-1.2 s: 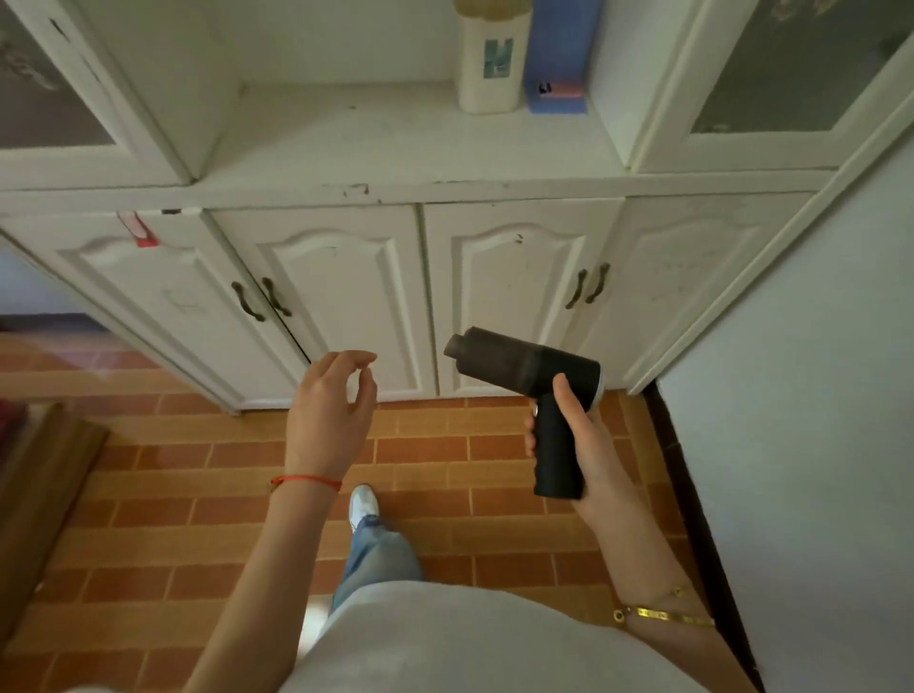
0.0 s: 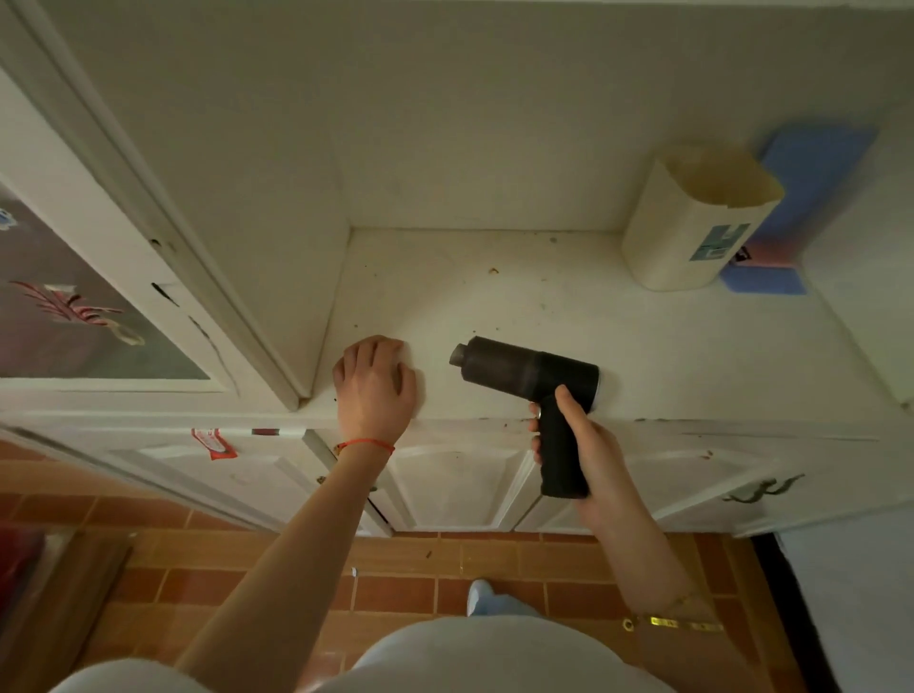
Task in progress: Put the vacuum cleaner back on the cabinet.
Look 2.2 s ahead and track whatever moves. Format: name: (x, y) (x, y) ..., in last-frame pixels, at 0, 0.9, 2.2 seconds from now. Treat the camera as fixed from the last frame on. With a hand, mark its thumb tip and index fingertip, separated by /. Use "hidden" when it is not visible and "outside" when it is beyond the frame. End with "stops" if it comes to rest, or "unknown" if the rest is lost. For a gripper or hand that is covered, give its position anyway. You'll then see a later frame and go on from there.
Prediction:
black handheld vacuum cleaner: (543, 387) (422, 234) (405, 220)
right hand: (552, 395)/(531, 413) (424, 223)/(426, 247) (417, 220)/(434, 248)

